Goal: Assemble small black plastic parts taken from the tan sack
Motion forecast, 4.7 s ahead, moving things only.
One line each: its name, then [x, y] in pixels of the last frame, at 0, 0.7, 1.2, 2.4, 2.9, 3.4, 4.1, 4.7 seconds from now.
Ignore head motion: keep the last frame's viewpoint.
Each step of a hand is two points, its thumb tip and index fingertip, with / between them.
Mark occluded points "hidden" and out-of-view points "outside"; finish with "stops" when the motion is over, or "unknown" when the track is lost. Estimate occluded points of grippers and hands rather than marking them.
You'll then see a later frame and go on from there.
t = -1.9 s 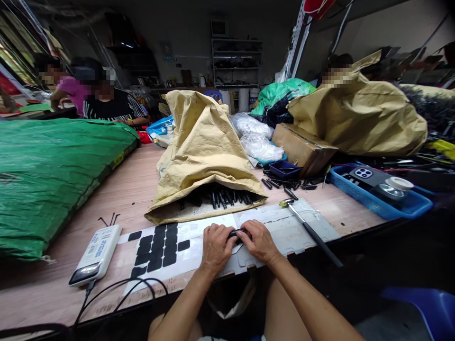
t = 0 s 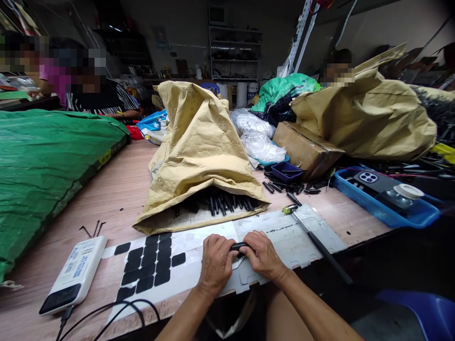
left hand: [233, 248]/[236, 247] [233, 246]/[235, 252] [236, 247]/[236, 248] [255, 331]/[258, 327] [185, 201]/[174, 205] [204, 193]/[192, 192] [207, 204]/[203, 195] [207, 217]/[204, 213]

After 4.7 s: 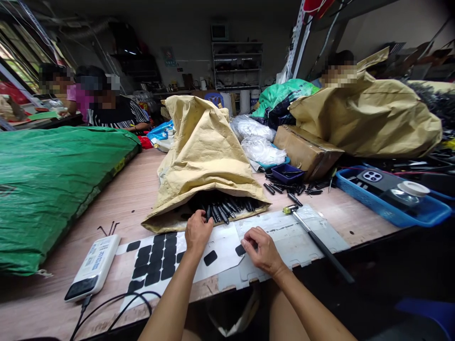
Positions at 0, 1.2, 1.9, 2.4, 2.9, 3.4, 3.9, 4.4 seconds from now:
small hammer with black handle: [317, 242] [317, 242] [289, 251] [258, 272] [260, 273] [321, 243] stops
black plastic part: [208, 214] [234, 247] [233, 246] [233, 248] [232, 248] [234, 246] stops
left hand: [209, 218]/[206, 213] [235, 252]/[235, 245] [236, 251]/[235, 245] [236, 252]/[235, 246] [235, 251]/[235, 247] [233, 245]/[235, 247] stops
right hand: [244, 241]/[248, 247] [273, 224]/[273, 219] [280, 244]/[285, 241] [256, 265]/[245, 243] [259, 263]/[246, 242] [304, 228]/[301, 221] [239, 249]/[244, 249] [242, 245]/[243, 250]

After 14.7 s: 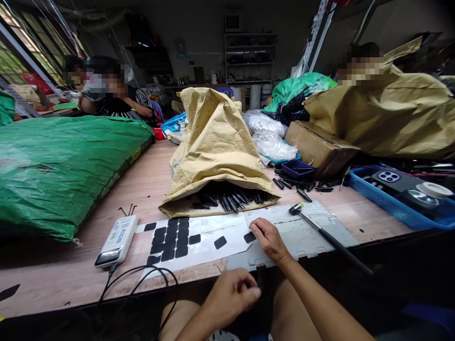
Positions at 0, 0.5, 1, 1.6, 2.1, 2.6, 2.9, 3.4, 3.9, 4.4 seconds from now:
small hammer with black handle: [328, 238] [328, 238] [328, 238] [328, 238] [329, 239] [284, 253] [271, 255] [290, 245] [323, 235] [322, 234]
black plastic part: hidden [202, 206] [229, 224] [241, 230] stops
left hand: [254, 286]/[254, 288] [200, 208]/[200, 205] [228, 227]/[230, 222] [238, 234]/[238, 226] [239, 235]/[239, 230] stops
right hand: [253, 225]/[252, 233] [253, 225]/[252, 232] [252, 225]/[252, 232] [253, 225]/[252, 232] [306, 220]/[309, 215] [273, 240]/[264, 227] [260, 244]/[244, 228] [276, 231]/[267, 216] [304, 218]/[298, 208] [245, 234]/[241, 229]

